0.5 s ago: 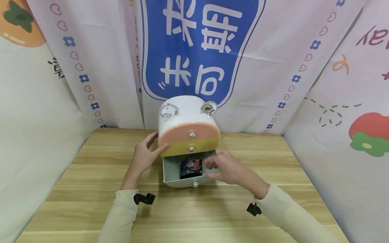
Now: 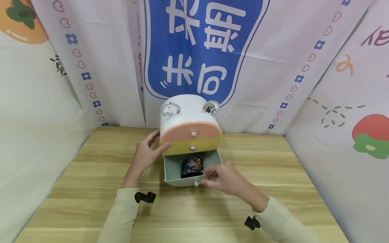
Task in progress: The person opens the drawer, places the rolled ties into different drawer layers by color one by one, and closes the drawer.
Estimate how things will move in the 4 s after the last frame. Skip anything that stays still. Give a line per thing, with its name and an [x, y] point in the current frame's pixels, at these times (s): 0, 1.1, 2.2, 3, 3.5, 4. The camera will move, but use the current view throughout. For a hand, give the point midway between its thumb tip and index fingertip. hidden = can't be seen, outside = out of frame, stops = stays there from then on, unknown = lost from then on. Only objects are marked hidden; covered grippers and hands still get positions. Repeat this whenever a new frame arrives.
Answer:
pale green drawer with silver knob: [192, 176] [193, 176] [192, 171] [190, 164] [190, 161] [190, 158]
right hand: [197, 181] [191, 188] [190, 182] [187, 173] [186, 168] [186, 165]

